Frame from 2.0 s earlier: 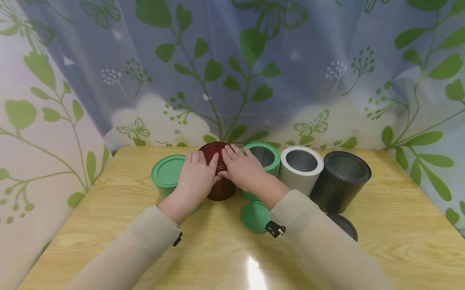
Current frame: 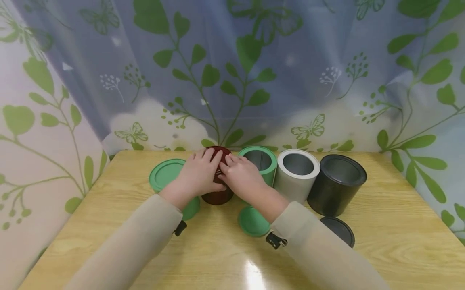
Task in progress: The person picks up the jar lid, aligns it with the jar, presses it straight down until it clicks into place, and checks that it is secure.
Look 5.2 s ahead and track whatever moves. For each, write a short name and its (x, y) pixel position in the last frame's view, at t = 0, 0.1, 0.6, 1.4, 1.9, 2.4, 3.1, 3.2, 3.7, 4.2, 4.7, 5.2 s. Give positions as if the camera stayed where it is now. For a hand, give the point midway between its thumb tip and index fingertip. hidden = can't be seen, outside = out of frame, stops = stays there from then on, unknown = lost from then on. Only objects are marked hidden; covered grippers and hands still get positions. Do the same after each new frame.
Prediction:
left hand: (224, 169) (225, 168) (224, 168) (217, 168) (210, 169) (215, 173) (241, 207) (242, 210) (251, 219) (253, 221) stops
right hand: (220, 170) (220, 169) (221, 169) (221, 169) (220, 169) (226, 173) (253, 201) (258, 204) (261, 220) stops

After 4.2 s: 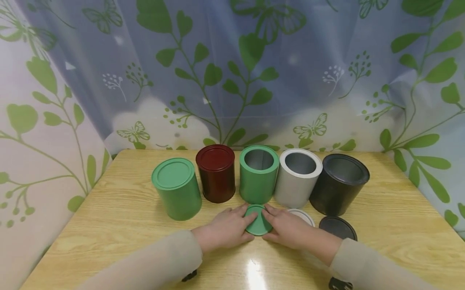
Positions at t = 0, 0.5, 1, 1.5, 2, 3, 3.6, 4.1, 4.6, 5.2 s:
green round lid: (257, 220) (257, 220) (258, 220) (257, 214) (258, 206) (259, 197) (258, 188) (259, 183) (258, 177) (259, 167)
left hand: (255, 220) (256, 224) (255, 223) (254, 216) (256, 210) (259, 202) (258, 194) (258, 189) (259, 182) (259, 173)
right hand: (261, 220) (260, 217) (260, 220) (261, 214) (263, 209) (265, 201) (265, 192) (265, 187) (264, 180) (264, 171)

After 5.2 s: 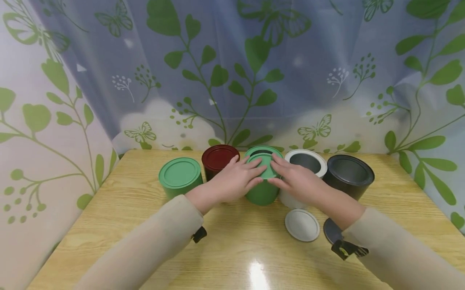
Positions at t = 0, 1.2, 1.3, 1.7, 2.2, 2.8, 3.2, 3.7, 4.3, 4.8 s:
green round lid: (264, 167) (263, 159) stops
left hand: (264, 173) (263, 163) stops
right hand: (268, 170) (268, 162) stops

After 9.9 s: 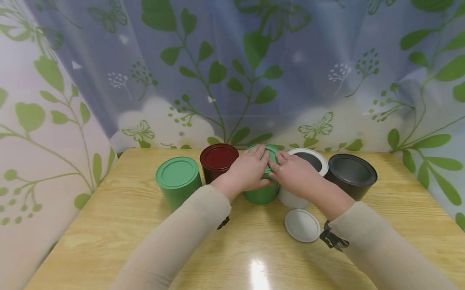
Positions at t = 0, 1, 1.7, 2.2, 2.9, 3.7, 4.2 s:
white round lid: (302, 226) (302, 226) (302, 226) (302, 226) (301, 226) (307, 204) (309, 174)
left hand: (269, 166) (264, 163) (284, 202) (292, 223) (293, 227) (297, 207) (303, 179)
right hand: (267, 169) (267, 168) (291, 200) (301, 221) (300, 227) (308, 209) (310, 180)

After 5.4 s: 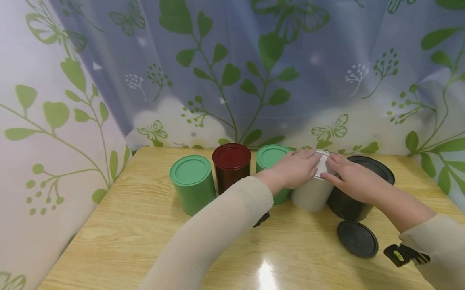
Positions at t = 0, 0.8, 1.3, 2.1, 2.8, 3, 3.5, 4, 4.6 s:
left hand: (316, 162) (314, 163) (316, 163) (317, 166) (311, 172) (312, 172) (311, 172) (312, 172) (320, 172)
right hand: (317, 166) (316, 167) (315, 165) (317, 167) (320, 173) (320, 173) (321, 176) (320, 176) (316, 174)

